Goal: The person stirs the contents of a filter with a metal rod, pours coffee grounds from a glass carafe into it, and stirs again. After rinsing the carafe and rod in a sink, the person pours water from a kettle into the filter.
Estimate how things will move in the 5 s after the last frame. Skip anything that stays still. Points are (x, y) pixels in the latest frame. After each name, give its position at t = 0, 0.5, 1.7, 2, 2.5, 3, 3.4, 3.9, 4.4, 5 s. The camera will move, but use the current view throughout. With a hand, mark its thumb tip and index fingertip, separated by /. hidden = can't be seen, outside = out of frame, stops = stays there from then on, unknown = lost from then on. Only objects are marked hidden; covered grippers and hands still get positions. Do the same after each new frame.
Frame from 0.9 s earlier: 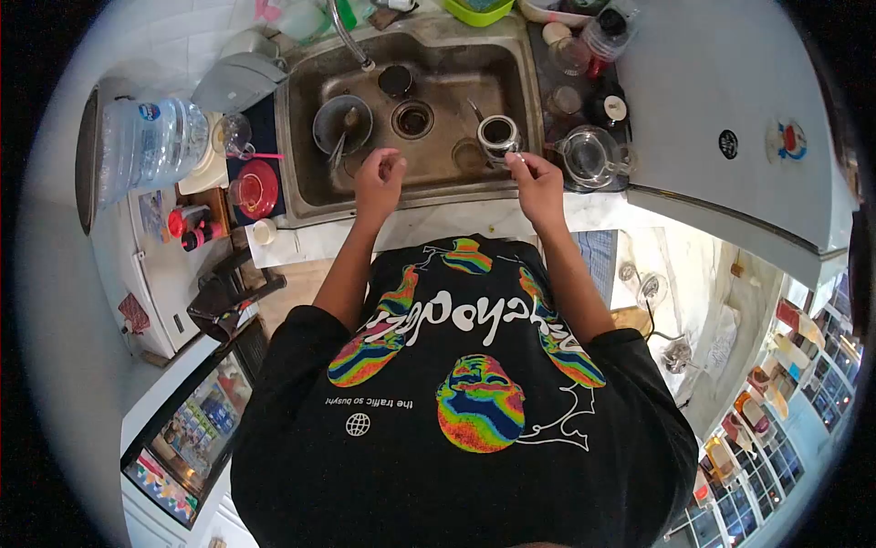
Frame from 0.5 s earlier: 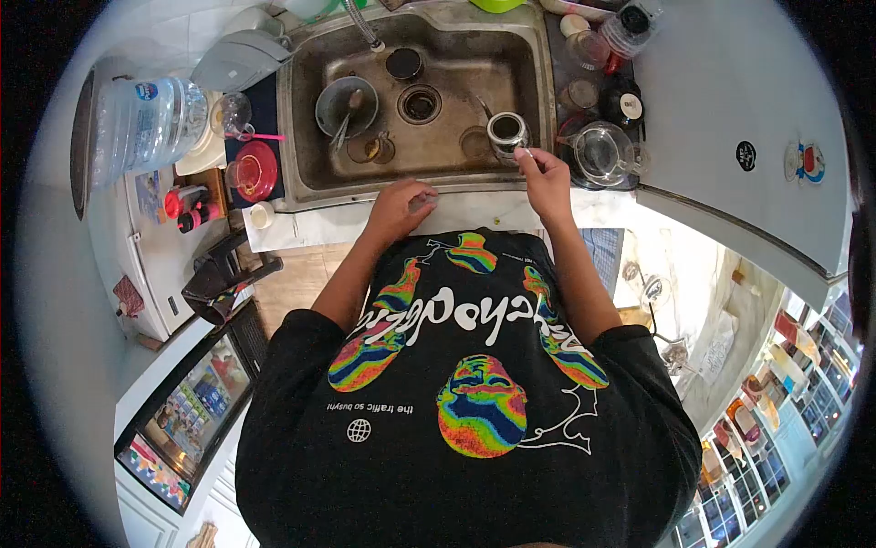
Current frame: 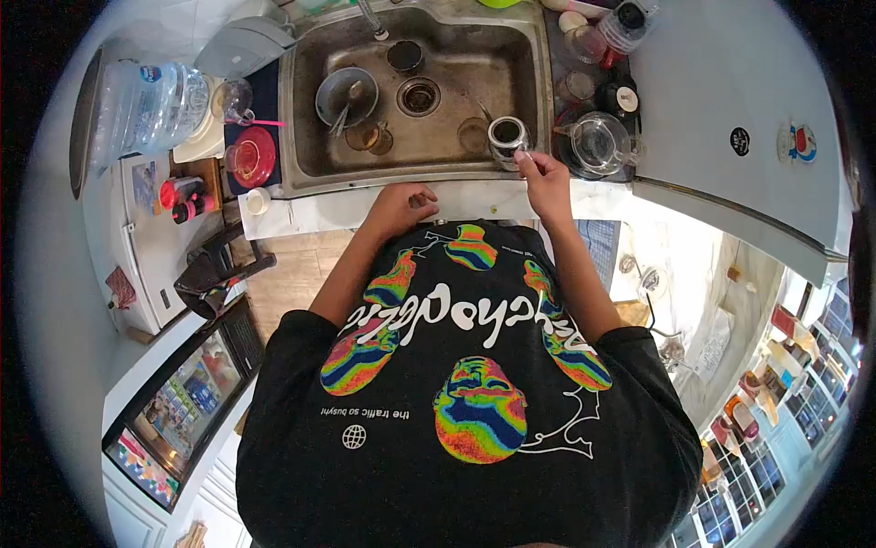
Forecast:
small steel gooseneck kettle: (508, 138) (500, 137) (497, 143) (497, 142) (501, 150) (500, 151) (495, 146) (494, 141) (503, 104) (497, 82)
small round steel kettle lid: hidden (433, 220) (433, 220) (433, 220) (433, 220) (433, 220) (441, 215) (435, 187) (430, 131) (455, 85)
left hand: (435, 206)/(431, 197) (429, 196)/(423, 182) (428, 213)/(427, 203) (429, 214)/(427, 206) (437, 224)/(431, 214) (435, 205)/(432, 195) (434, 207)/(435, 193) (425, 184)/(426, 170) (422, 130)/(420, 120) (448, 86)/(442, 84)
right hand: (516, 152)/(515, 162) (511, 149)/(507, 162) (509, 154)/(507, 168) (510, 152)/(510, 169) (516, 162)/(514, 179) (512, 162)/(511, 178) (507, 156)/(505, 167) (508, 150)/(507, 164) (511, 124)/(507, 138) (498, 99)/(492, 105)

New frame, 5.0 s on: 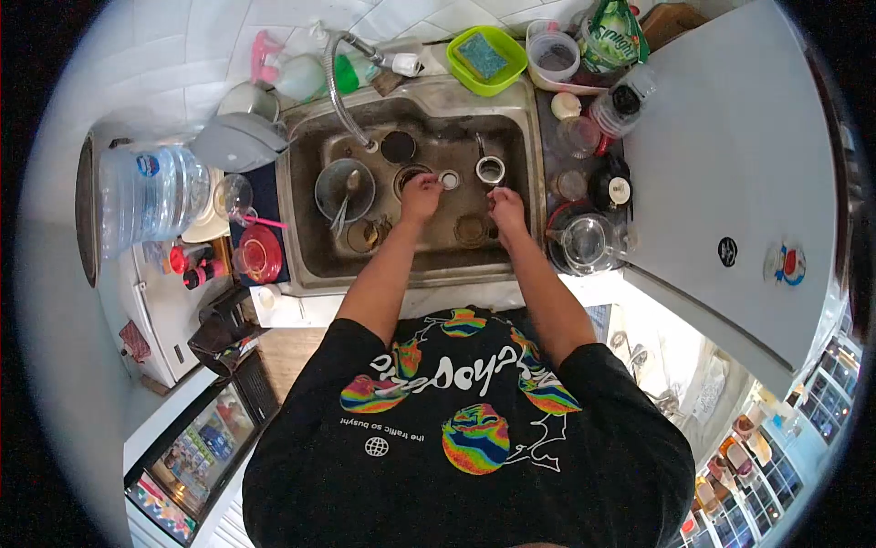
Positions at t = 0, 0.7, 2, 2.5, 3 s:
left hand: (443, 180)/(436, 175) (436, 185)/(428, 183) (425, 345)/(429, 334) (527, 438)/(533, 432) (562, 475)/(567, 470)
right hand: (492, 185)/(487, 192) (489, 189)/(492, 189) (505, 405)/(516, 392) (539, 478)/(548, 472) (559, 489)/(565, 484)

